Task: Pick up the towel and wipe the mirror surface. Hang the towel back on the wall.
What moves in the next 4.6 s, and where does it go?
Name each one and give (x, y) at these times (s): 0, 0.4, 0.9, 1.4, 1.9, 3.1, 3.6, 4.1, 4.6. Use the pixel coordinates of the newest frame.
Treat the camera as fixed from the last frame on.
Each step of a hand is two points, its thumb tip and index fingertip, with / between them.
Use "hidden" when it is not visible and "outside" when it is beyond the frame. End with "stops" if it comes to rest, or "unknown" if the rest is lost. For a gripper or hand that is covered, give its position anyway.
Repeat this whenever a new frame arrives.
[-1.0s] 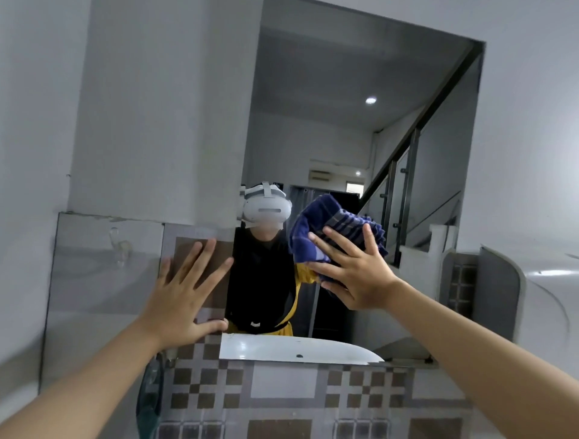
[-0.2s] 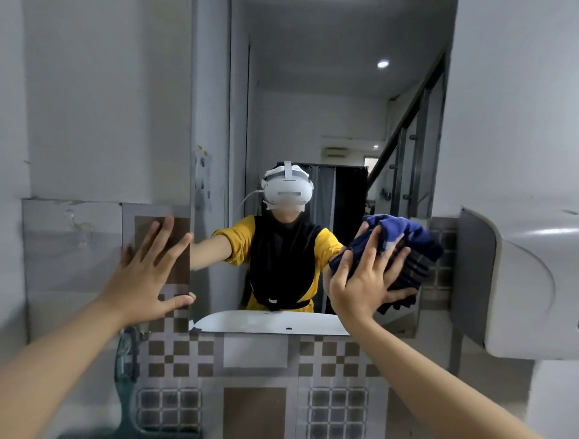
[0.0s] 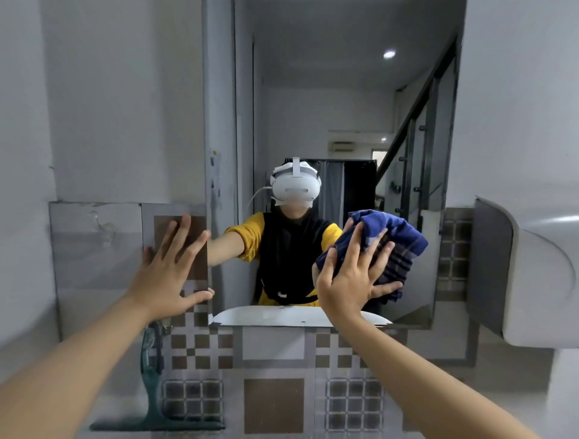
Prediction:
blue plaid towel: (378, 253) (311, 251) (238, 244) (330, 249) (415, 272) (190, 309) (119, 342) (85, 350) (81, 262)
left hand: (217, 295)/(207, 228) (213, 295)/(203, 230) (211, 321)/(197, 264) (209, 321)/(206, 269) (211, 323)/(205, 268) (157, 287)/(172, 264) (110, 317)/(117, 301) (59, 323)/(82, 294) (41, 236)/(68, 214)
right hand: (334, 250)/(361, 224) (267, 254)/(290, 226) (212, 279)/(204, 250) (308, 288)/(298, 260) (380, 297)/(392, 263) (159, 335)/(176, 291) (141, 320)/(139, 278) (140, 298)/(111, 297) (107, 223)/(86, 205)

